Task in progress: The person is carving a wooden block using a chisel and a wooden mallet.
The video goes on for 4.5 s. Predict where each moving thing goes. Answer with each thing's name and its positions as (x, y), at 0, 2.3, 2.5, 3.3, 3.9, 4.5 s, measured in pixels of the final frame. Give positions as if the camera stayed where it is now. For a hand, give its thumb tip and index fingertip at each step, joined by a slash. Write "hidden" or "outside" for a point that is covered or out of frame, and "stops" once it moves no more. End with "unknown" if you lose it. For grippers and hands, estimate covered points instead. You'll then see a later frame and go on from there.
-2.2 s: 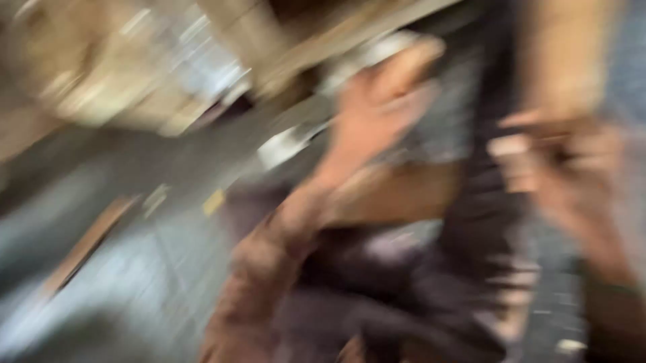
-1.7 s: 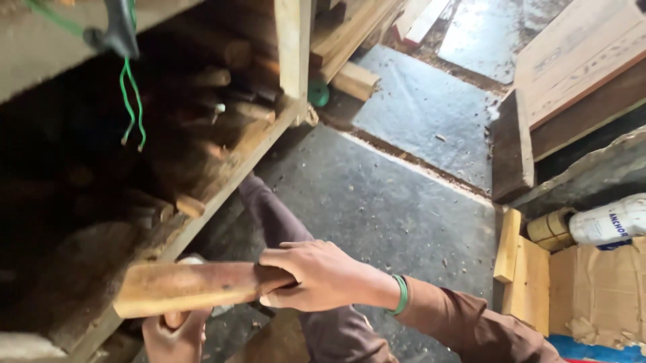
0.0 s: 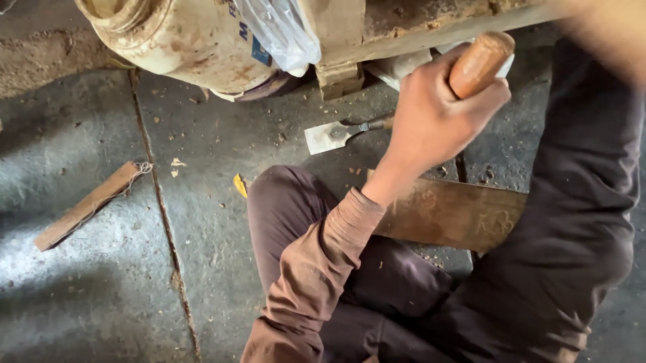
narrow chisel with wooden handle: (474, 71) (479, 78) (480, 72) (455, 96) (453, 83) (499, 182)
wooden mallet: hidden hidden hidden (620, 68) outside outside
left hand: (502, 83)/(489, 74) (503, 94)/(488, 74) (500, 92)/(484, 76) (485, 111)/(476, 106) (482, 103)/(465, 106) (504, 202)/(508, 169)

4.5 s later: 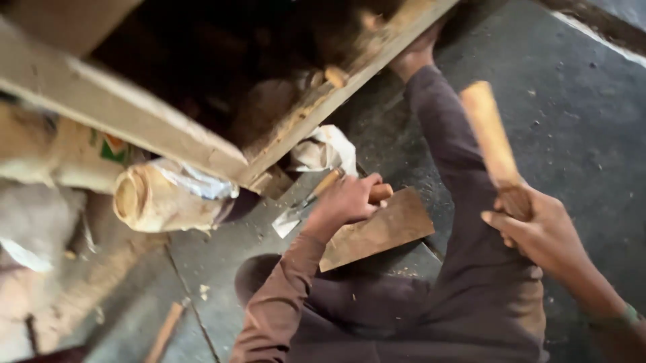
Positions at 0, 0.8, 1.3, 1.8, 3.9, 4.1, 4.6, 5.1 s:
narrow chisel with wooden handle: (376, 193) (380, 191) (503, 256) (492, 250) (498, 241) (496, 245) (497, 253) (493, 249)
wooden mallet: (497, 149) (516, 160) (561, 185) (566, 200) (642, 327) outside outside (611, 300)
flat wooden block: (376, 231) (367, 221) stops
left hand: (383, 204)/(379, 182) (385, 205)/(372, 192) (534, 277)/(537, 255) (528, 254)/(525, 255) (532, 256)/(515, 235) (527, 259)/(515, 239) (520, 265)/(517, 245) (522, 266)/(519, 246)
right hand: (489, 215)/(499, 207) (503, 218)/(517, 214) (525, 206)/(528, 218) (535, 221)/(540, 222) (638, 326)/(645, 330) (597, 341)/(607, 350) (587, 306)/(585, 310) (508, 181)/(474, 178)

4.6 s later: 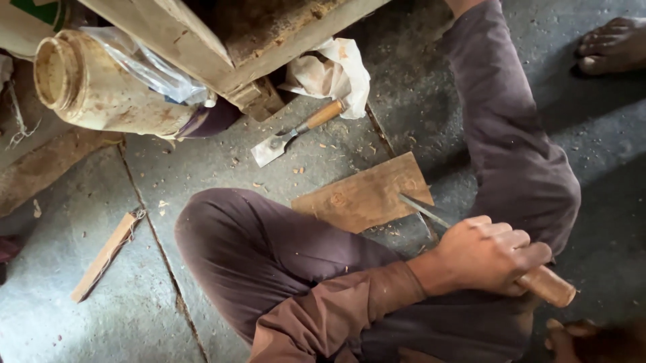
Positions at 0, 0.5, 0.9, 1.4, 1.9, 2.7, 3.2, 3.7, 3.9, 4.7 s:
narrow chisel with wooden handle: (505, 260) (500, 252) (505, 227) (519, 194) (507, 219) (513, 235) (507, 209) (507, 172) (455, 143) (351, 161)
wooden mallet: (624, 345) (618, 333) (565, 267) (584, 244) (541, 241) (619, 261) (565, 241) (601, 312) (594, 278) (562, 211)
left hand: (528, 278)/(532, 257) (528, 277)/(533, 257) (528, 240)/(526, 225) (527, 221)/(537, 186) (517, 242)/(522, 216) (509, 251)/(519, 229) (503, 227)/(523, 189) (528, 195)/(523, 165) (487, 174)/(476, 147) (399, 159)/(379, 163)
right hand: (561, 303)/(557, 306) (539, 176)/(497, 164) outside (540, 85)/(515, 63) (550, 286)/(575, 273) (553, 300)/(572, 273) (562, 295)/(576, 309) (561, 294)/(574, 313) (537, 283)/(550, 303) (523, 230)/(528, 225)

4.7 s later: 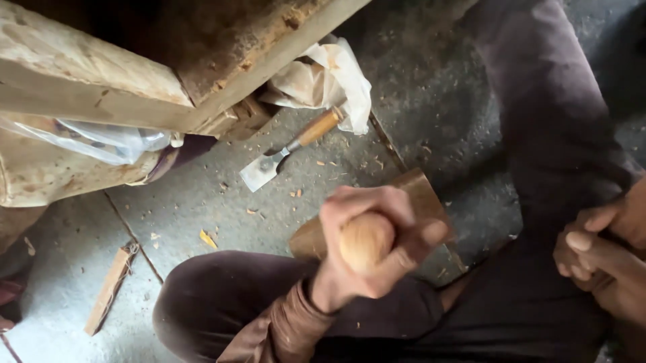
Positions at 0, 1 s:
wooden mallet: (632, 217) outside
left hand: (433, 236)/(405, 242) (426, 204)/(404, 215)
right hand: (578, 239)/(585, 234) (554, 238)/(565, 235)

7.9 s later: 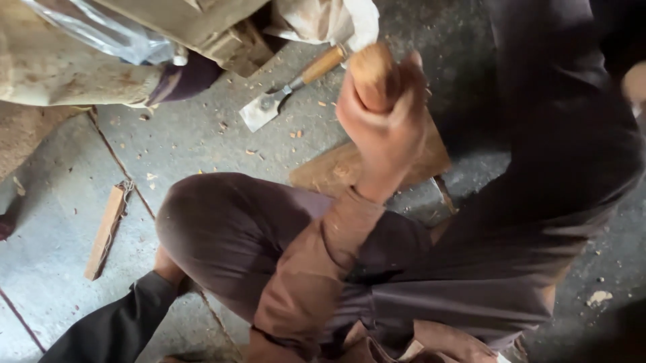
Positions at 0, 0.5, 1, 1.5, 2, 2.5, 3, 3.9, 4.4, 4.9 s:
narrow chisel with wooden handle: (374, 83) (379, 79) (395, 106) (378, 105) (378, 115) (462, 95) (373, 133) (328, 102) (412, 230) (406, 229)
wooden mallet: hidden hidden (514, 59) (521, 73) outside (593, 64) (594, 76) (607, 77) (615, 87) (501, 267)
left hand: (415, 60)/(400, 78) (418, 53)/(400, 76) (438, 87)/(424, 81) (427, 90)/(412, 101) (433, 104)/(409, 106) (542, 122)/(499, 97) (430, 130)/(404, 135) (387, 75)/(371, 81) (453, 236)/(431, 237) (442, 217)/(427, 224)

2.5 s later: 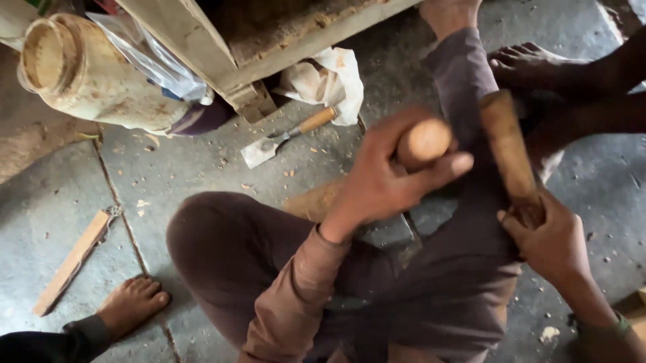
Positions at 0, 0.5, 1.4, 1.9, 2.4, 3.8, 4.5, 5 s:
narrow chisel with wooden handle: (422, 145) (364, 176) (336, 150) (389, 259) (385, 255) (401, 262) stops
wooden mallet: (511, 156) (514, 165) (521, 167) (526, 173) (462, 310) (417, 307) (416, 327) (418, 329)
left hand: (464, 161)/(442, 148) (403, 177)/(386, 179) (377, 137)/(366, 140) (420, 265)/(404, 265) (412, 248)/(401, 252) (431, 250)/(417, 258) stops
right hand: (502, 215)/(520, 200) (504, 221)/(524, 218) (509, 223)/(530, 223) (502, 222)/(522, 226) (488, 308)/(501, 305) (471, 316)/(473, 283) (473, 323)/(476, 295) (477, 320)/(482, 282)

